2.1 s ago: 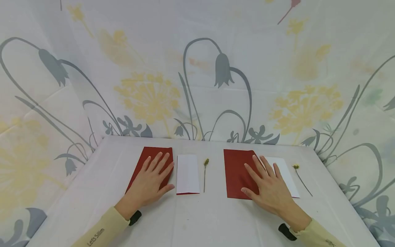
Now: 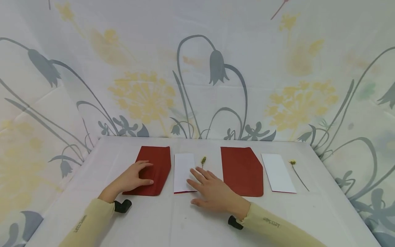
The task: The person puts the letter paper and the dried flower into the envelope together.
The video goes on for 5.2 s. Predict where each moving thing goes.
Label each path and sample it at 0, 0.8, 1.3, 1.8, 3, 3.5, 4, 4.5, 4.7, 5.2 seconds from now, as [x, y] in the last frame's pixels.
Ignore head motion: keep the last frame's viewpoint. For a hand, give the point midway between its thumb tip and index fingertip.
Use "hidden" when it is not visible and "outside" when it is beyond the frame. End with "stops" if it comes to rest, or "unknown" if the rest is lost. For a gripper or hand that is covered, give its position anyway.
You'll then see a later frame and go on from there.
left hand: [155, 172] [157, 173] [157, 171] [157, 172] [156, 174] [157, 178] stops
right hand: [191, 190] [164, 194] [160, 192] [160, 193] [161, 194] [161, 194] [166, 190] [181, 175] [190, 168] [196, 167]

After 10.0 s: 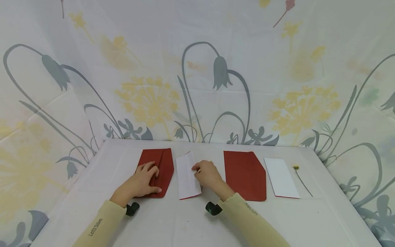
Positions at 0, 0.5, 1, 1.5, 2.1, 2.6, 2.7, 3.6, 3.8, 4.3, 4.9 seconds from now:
folded white letter paper: [188, 176] [187, 175] [186, 169] [185, 162] [179, 160] [172, 165] [171, 165] [168, 169] [168, 169] [164, 170] [160, 170]
right hand: [196, 171] [196, 170] [196, 166] [195, 161] [189, 160] [182, 164] [181, 165] [177, 169] [177, 168] [172, 168] [163, 170]

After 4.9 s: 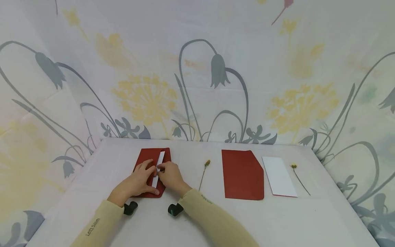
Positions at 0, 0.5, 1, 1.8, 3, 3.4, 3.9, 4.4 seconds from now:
right hand: [161, 169] [161, 168] [161, 165] [159, 168] [171, 161] [187, 159] [205, 162] [210, 167]

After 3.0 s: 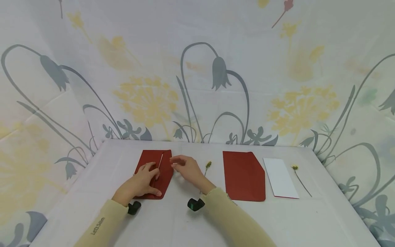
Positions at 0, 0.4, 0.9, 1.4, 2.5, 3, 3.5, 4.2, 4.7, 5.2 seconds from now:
dried yellow flower: [206, 172] [206, 172] [206, 172] [206, 172] [195, 175] [194, 175] [192, 175] [191, 177] [193, 173] [193, 172]
right hand: [173, 162] [188, 160] [206, 163] [211, 168] [194, 174] [194, 174] [194, 176] [195, 178] [196, 174] [196, 173]

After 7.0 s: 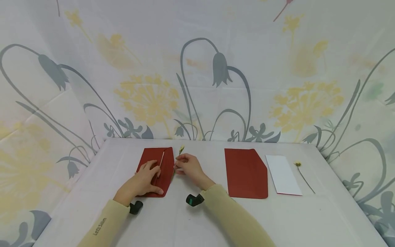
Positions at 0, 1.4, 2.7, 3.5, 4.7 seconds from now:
dried yellow flower: [177, 161] [166, 164] [162, 161] [160, 164] hidden
right hand: [177, 160] [167, 162] [168, 160] [166, 161] [164, 168]

